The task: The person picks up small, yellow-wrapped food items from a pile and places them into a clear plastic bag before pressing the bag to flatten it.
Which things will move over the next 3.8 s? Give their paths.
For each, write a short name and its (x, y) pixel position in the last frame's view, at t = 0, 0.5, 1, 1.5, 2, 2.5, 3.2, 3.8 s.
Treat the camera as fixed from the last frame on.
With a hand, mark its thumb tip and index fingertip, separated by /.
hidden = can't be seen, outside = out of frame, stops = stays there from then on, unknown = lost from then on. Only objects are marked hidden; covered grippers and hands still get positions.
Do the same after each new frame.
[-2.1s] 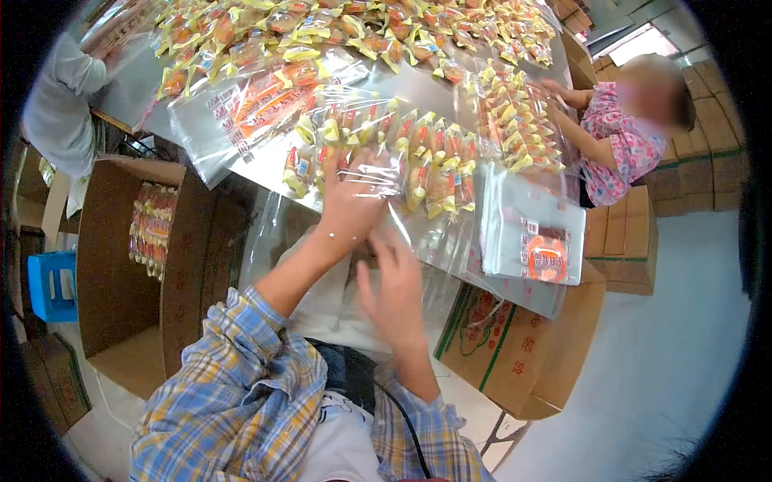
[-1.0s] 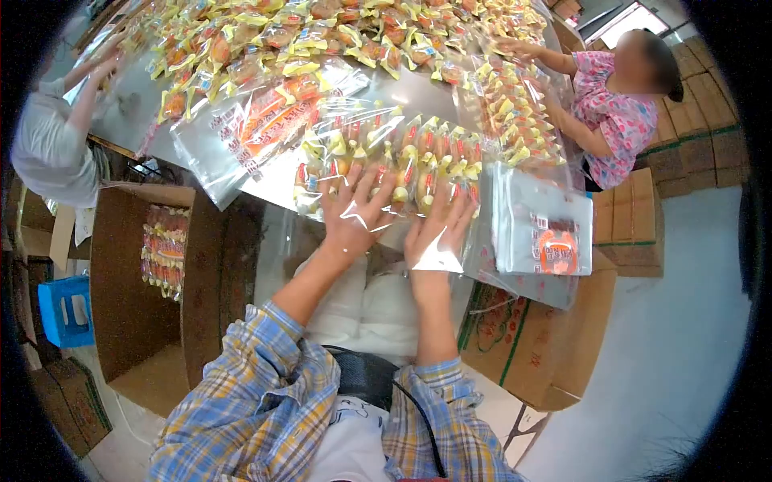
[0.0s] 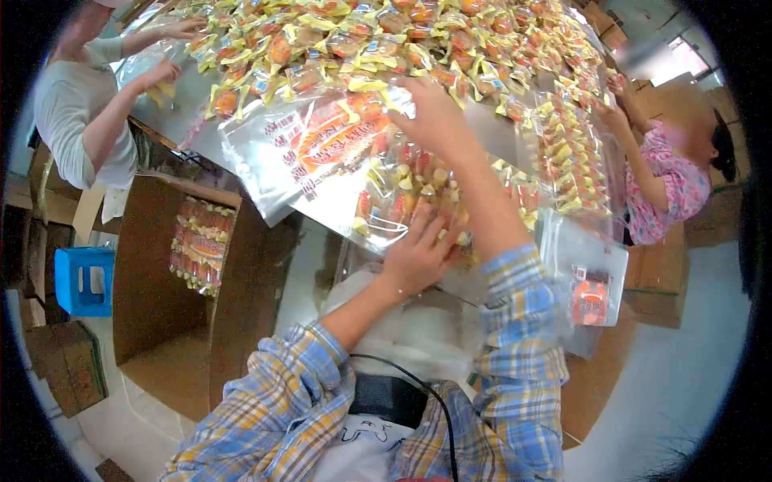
yellow-wrapped snack: hidden (376, 89) (502, 181) (509, 233) stops
yellow-wrapped snack: hidden (362, 95) (502, 150) (530, 194) (551, 229) (526, 229) (544, 232) (544, 226)
right hand: (391, 115)/(400, 80) (362, 119)/(359, 83) (493, 194)/(508, 145) (522, 200)/(534, 184) (558, 240)/(569, 222) (500, 242)/(540, 218) (525, 231)/(567, 208) (529, 234)/(550, 195)

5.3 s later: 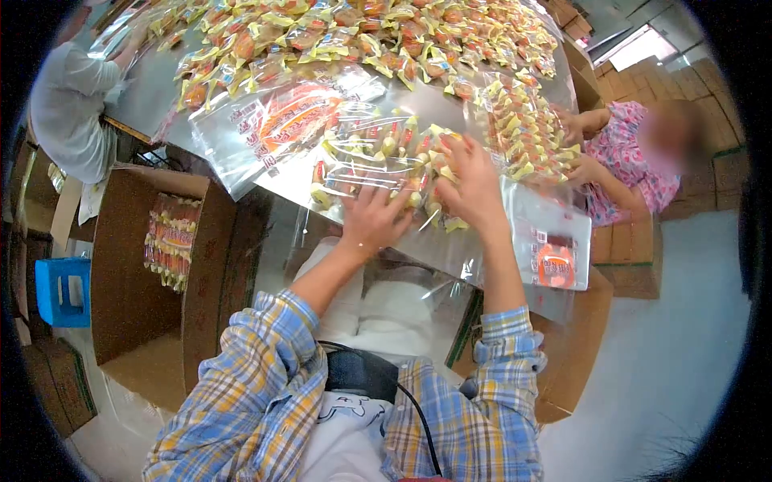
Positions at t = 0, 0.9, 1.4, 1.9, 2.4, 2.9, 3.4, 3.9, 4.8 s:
yellow-wrapped snack: (442, 172) (377, 294) (413, 227) (421, 213) (425, 217) (418, 216) (422, 216) (421, 215) (431, 198)
yellow-wrapped snack: (449, 152) (401, 301) (434, 234) (444, 218) (441, 214) (430, 211) (435, 208) hidden hidden
left hand: (408, 211)/(410, 185) (415, 209)/(420, 181) (401, 201)/(405, 184) (400, 200)/(403, 181) (394, 207)/(395, 184) (398, 205)/(410, 177) (405, 199)/(416, 181) (404, 210)/(421, 184) (411, 213)/(426, 177)
right hand: (439, 177)/(448, 138) (373, 320)/(399, 281) (409, 242)/(432, 212) (421, 225)/(449, 204) (408, 210)/(447, 203) (395, 228)/(438, 199) (402, 234)/(437, 200) (402, 232)/(432, 194) (431, 224)/(437, 188)

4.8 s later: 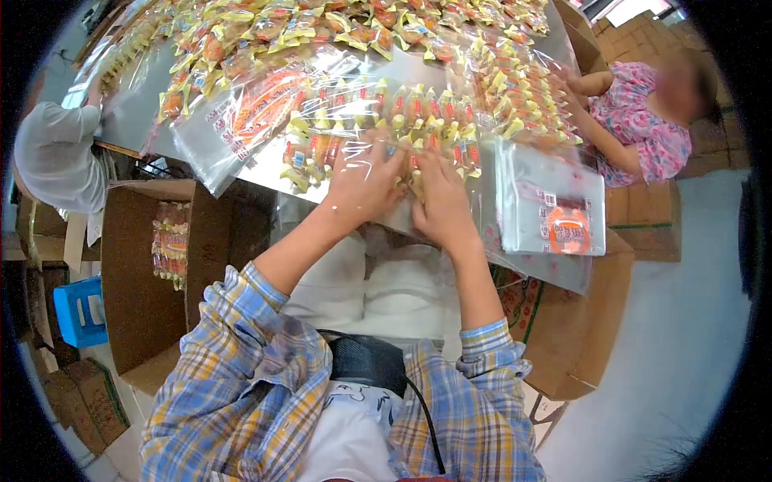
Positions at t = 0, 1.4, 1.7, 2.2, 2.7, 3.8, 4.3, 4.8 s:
yellow-wrapped snack: (411, 166) (417, 172) (421, 165) (422, 154) hidden hidden hidden hidden
left hand: (394, 185)/(404, 144) (413, 187)/(423, 147) (412, 177)/(417, 148) (410, 169)/(408, 147) (408, 179)/(415, 143) (427, 166)/(440, 140) (423, 169)/(431, 144) (430, 178)/(435, 142)
right hand: (418, 194)/(417, 155) (430, 180)/(431, 145) (436, 163)/(434, 136) (435, 169)/(437, 143) (431, 174)/(435, 147) (453, 173)/(453, 146) (448, 168)/(459, 146) (431, 210)/(440, 182)

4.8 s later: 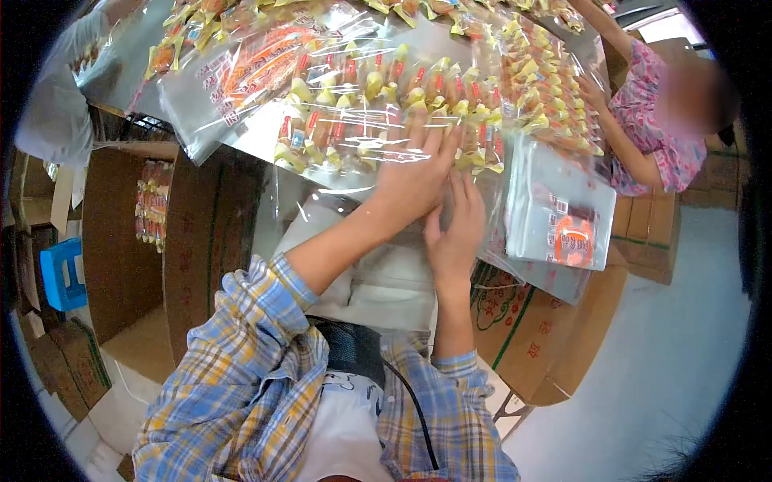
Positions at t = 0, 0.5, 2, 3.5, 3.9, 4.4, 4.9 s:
clear plastic bag of yellow-wrapped snacks: (390, 133) (386, 135) (378, 137) (400, 122) (401, 119) (405, 121) (397, 143)
left hand: (443, 168)/(456, 130) (375, 175)/(382, 133) (354, 156)/(360, 124) (401, 152)/(424, 118) (414, 154)/(425, 118) (405, 151)/(414, 123) (413, 179)/(418, 136)
right hand: (439, 204)/(454, 176) (401, 193)/(425, 149) (388, 157)/(399, 129) (436, 166)/(441, 126) (446, 163)/(446, 130) (430, 154)/(447, 116) (398, 243)/(419, 212)

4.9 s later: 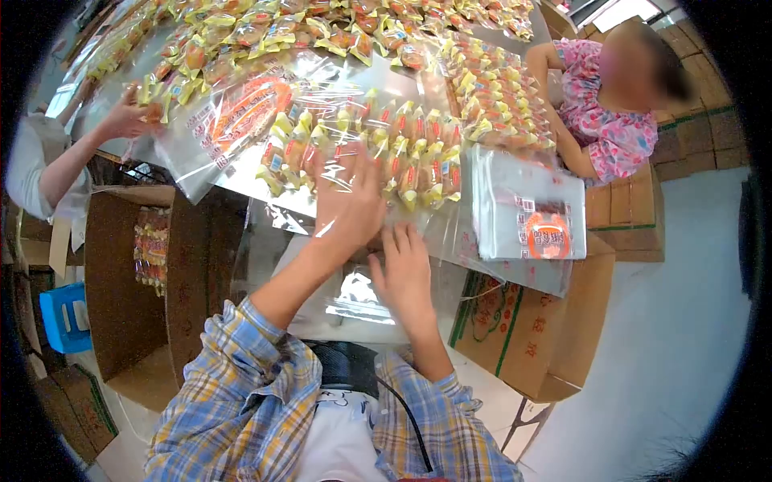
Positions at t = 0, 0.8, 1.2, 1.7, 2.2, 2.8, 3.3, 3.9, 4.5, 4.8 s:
left hand: (380, 198)/(378, 160) (399, 195)/(410, 167) (405, 196)/(412, 166) (399, 188)/(412, 161) (407, 198)/(420, 173) (428, 212)/(450, 182) (411, 251)/(425, 222) (276, 261)/(268, 238) (284, 273)/(283, 256) (282, 280)/(280, 262)
right hand: (375, 257)/(390, 227) (417, 188)/(427, 162) (425, 189)/(435, 164) (429, 203)/(435, 175) (394, 286)/(414, 254) (459, 249)/(459, 240) (471, 256)/(479, 247) (308, 252)/(298, 214) (289, 212)/(282, 184) (288, 208)/(289, 184)

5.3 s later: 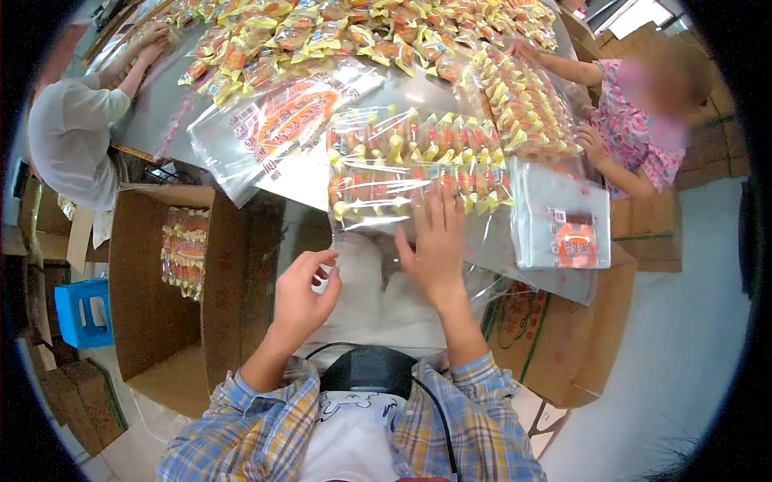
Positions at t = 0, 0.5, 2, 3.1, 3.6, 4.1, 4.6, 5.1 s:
clear plastic bag of yellow-wrapped snacks: (417, 183) (422, 186) (413, 179) (414, 173) (413, 174) (393, 174) (380, 172) (370, 165)
left hand: (337, 272)/(335, 253) (328, 267)/(330, 253) (393, 209)/(401, 175) (399, 191)/(413, 164) (393, 233)/(404, 202) (330, 255)/(320, 241) (337, 272)/(340, 255) (336, 271)/(323, 247)
right hand: (402, 227)/(415, 201) (408, 216)/(418, 187) (433, 207)/(432, 173) (438, 201)/(447, 167) (432, 218)/(441, 187) (375, 255)/(362, 226) (353, 217)/(352, 212) (413, 224)/(411, 210)

